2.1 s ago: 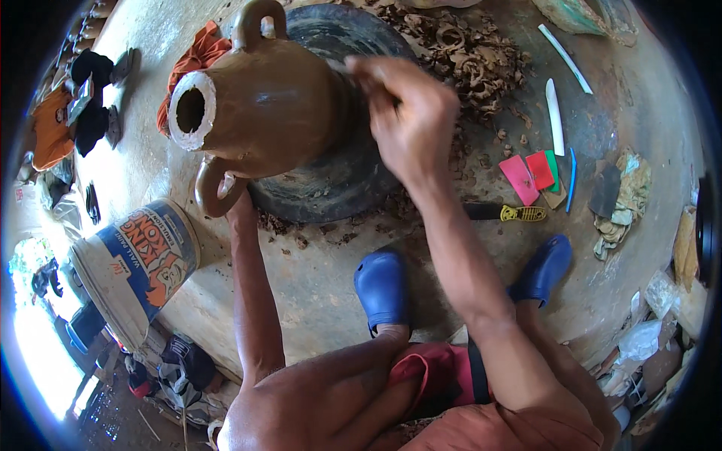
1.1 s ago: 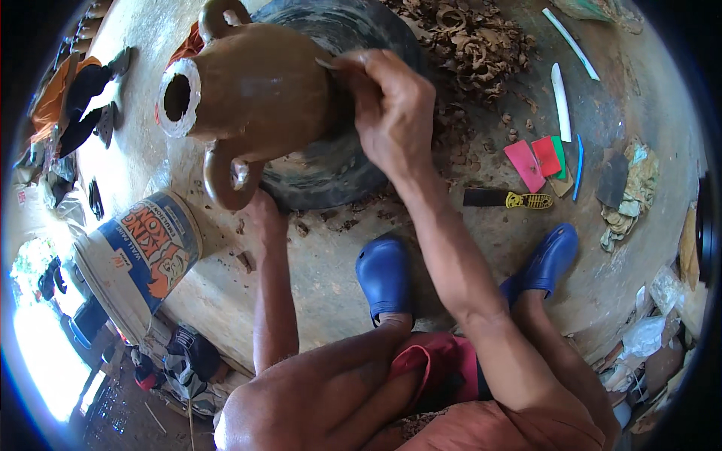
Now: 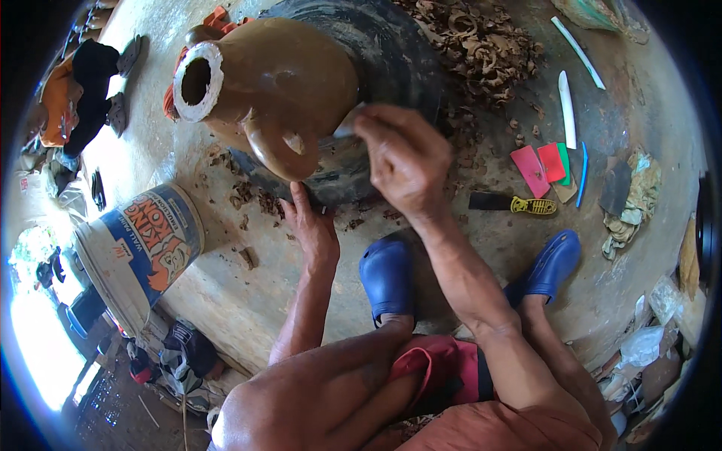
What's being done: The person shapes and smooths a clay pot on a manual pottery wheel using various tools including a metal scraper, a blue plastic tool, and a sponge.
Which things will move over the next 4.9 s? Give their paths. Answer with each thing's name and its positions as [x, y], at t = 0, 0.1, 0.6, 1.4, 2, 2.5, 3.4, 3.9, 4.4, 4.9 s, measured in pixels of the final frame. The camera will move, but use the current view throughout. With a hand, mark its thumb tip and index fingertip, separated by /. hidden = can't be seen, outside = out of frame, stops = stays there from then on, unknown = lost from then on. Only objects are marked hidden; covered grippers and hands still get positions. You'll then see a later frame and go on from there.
small pale blue scraper: [349, 123] [351, 82] [332, 90] [351, 80] [355, 103] [322, 48] [299, 59] [287, 36] [321, 127] [305, 110]
left hand: [288, 184]/[289, 173] [290, 184]/[289, 174] [310, 185]/[304, 177] [261, 170]/[274, 164] [281, 174]/[286, 169] [298, 178]/[301, 174] [328, 182]/[336, 180] [274, 175]/[294, 164] [309, 183]/[329, 175] [288, 186]/[299, 176]
right hand: [369, 122]/[353, 112] [368, 95]/[357, 81] [353, 108]/[329, 101] [368, 80]/[361, 68] [367, 87]/[361, 77] [355, 60]/[345, 41] [336, 66]/[312, 51] [330, 38]/[309, 25] [350, 128]/[326, 115] [344, 121]/[318, 102]

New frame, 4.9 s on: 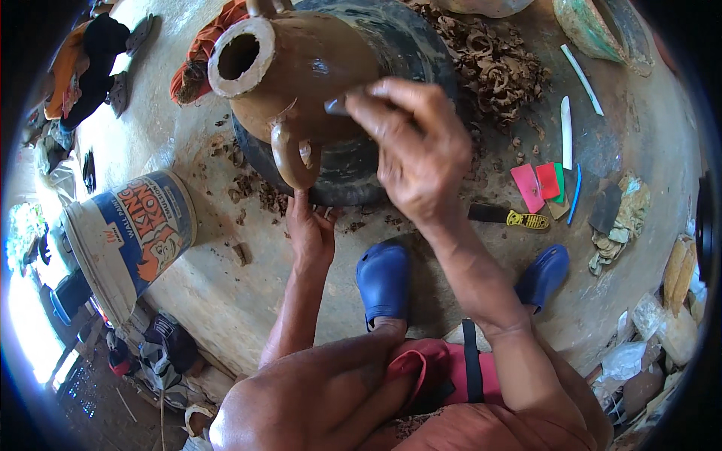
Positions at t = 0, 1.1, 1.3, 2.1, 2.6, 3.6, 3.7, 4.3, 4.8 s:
brown two-handled clay pot: [298, 79] [284, 85] [289, 82] [283, 84] [279, 89] [297, 76] [298, 78] [303, 76] [306, 82]
small pale blue scraper: [337, 106] [361, 102] [401, 57] [384, 101] [374, 88] [345, 32] [346, 36] [377, 43] [315, 31]
left hand: [294, 182]/[305, 173] [295, 184]/[309, 175] [300, 185]/[315, 175] [301, 185]/[316, 173] [285, 182]/[301, 171] [266, 159]/[286, 152] [270, 161]/[288, 154] [311, 178]/[329, 170] [298, 178]/[313, 172]
right hand: [372, 122]/[354, 100] [377, 122]/[366, 109] [416, 73]/[403, 57] [401, 112]/[391, 96] [396, 100]/[386, 87] [385, 45]/[372, 26] [377, 49]/[365, 28] [395, 67]/[385, 46] [345, 32]/[339, 25]

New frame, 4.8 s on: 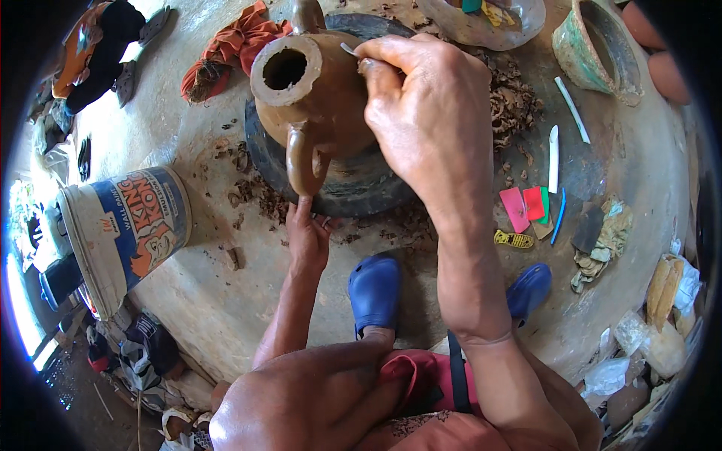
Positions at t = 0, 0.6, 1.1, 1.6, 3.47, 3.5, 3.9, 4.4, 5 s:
brown two-handled clay pot: [316, 95] [333, 90] [329, 89] [335, 90] [349, 87] [350, 87] [350, 85] [344, 85] [342, 88]
small pale blue scraper: [351, 51] [419, 55] [348, 63] [572, 64] [383, 41] [398, 42] [395, 61] [360, 32] [349, 69]
left hand: [299, 187]/[313, 183] [329, 191]/[336, 190] [359, 193]/[369, 192] [376, 196]/[387, 200] [295, 177]/[307, 174] [295, 177]/[308, 175] [312, 184]/[322, 181] [346, 195]/[355, 194] [307, 187]/[316, 184]
right hand: [379, 57]/[372, 49] [424, 43]/[418, 39] [356, 39]/[353, 43] [576, 68]/[579, 55] [395, 21]/[387, 28] [406, 26]/[400, 31] [406, 54]/[402, 49] [381, 12]/[371, 15] [361, 42]/[355, 50]

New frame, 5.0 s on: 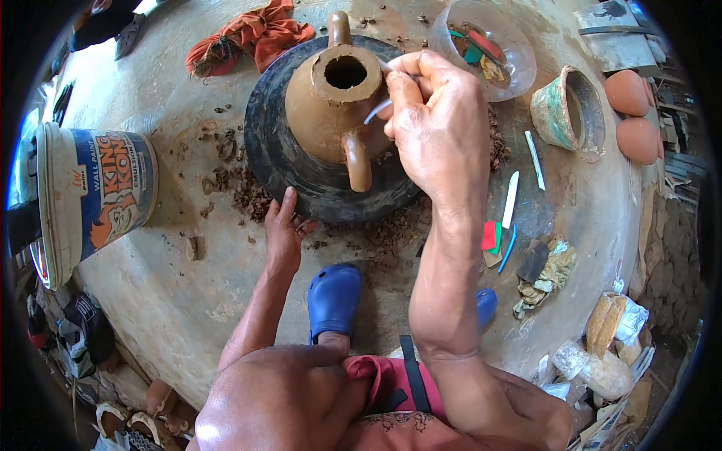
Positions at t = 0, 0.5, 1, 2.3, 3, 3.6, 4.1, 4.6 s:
brown two-handled clay pot: [341, 104] [349, 102] [348, 104] [345, 103] [346, 102] [337, 100] [319, 101] [314, 97]
small pale blue scraper: [381, 92] [421, 85] [430, 75] [394, 105] [406, 103] [428, 70] [387, 119] [399, 81]
left hand: [288, 188]/[294, 188] [291, 190]/[297, 191] [308, 201]/[312, 200] [274, 180]/[281, 182] [275, 181]/[280, 182] [273, 184]/[279, 185] [261, 174]/[270, 174] [269, 188]/[279, 188]
right hand: [401, 74]/[390, 78] [431, 68]/[431, 71] [435, 65]/[429, 69] [405, 86]/[404, 79] [416, 95]/[413, 95] [444, 69]/[437, 56] [407, 133]/[401, 116] [418, 98]/[412, 84]

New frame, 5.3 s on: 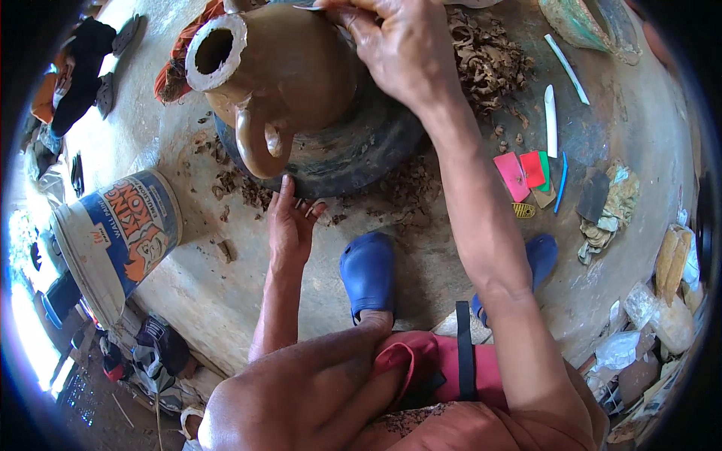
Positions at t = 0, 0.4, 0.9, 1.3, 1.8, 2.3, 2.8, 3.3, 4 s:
brown two-handled clay pot: [276, 73] [273, 74] [266, 74] [258, 78] [258, 79] [258, 89] [243, 100] [243, 94] [241, 89]
small pale blue scraper: [307, 7] [336, 119] [342, 47] [337, 11] [344, 111] [295, 6] [338, 26] [334, 94] [334, 91]
left hand: [282, 179]/[296, 173] [297, 183]/[305, 180] [282, 182]/[295, 175] [277, 181]/[292, 173] [285, 186]/[298, 178] [266, 182]/[280, 171] [246, 176]/[264, 162] [250, 174]/[266, 160] [260, 183]/[276, 170]
right hand: [352, 10]/outside [358, 128]/[342, 113] [361, 55]/[344, 43] [372, 29]/[354, 15] [360, 126]/[349, 112] outside [366, 40]/[352, 20] [348, 118]/[340, 95] [349, 105]/[342, 90]

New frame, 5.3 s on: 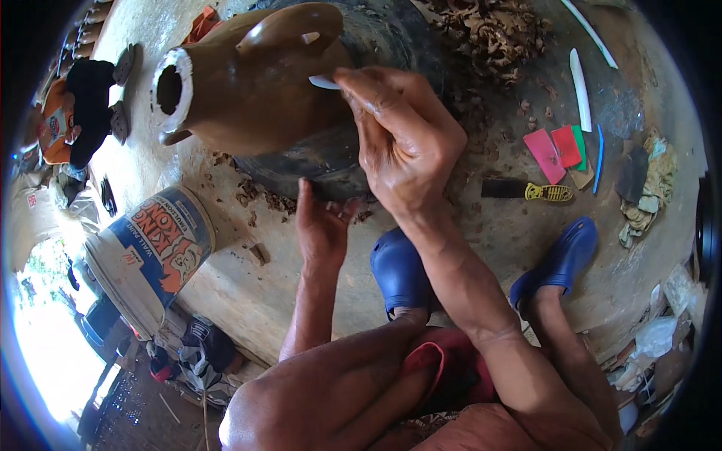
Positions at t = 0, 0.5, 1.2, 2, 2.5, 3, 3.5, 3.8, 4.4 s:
brown two-handled clay pot: [257, 83] [265, 82] [275, 79] [268, 78] [255, 80] [260, 82] [254, 88] [251, 81] [267, 84]
small pale blue scraper: [324, 81] [301, 111] [299, 68] [312, 111] [278, 50] [348, 100] [345, 64] [345, 81] [325, 5]
left hand: [299, 181]/[320, 166] [274, 175]/[290, 161] [335, 182]/[356, 173] [306, 179]/[323, 165] [284, 176]/[302, 161] [284, 178]/[302, 165] [257, 170]/[273, 154] [349, 187]/[374, 175] [258, 166]/[274, 151]
right hand: [350, 99]/[342, 72] [343, 111]/[320, 97] [336, 75]/[311, 59] [333, 135]/[312, 117] [327, 65]/[299, 46] [374, 103]/[355, 87] [374, 65]/[352, 55] [371, 97]/[353, 82] [369, 22]/[340, 0]

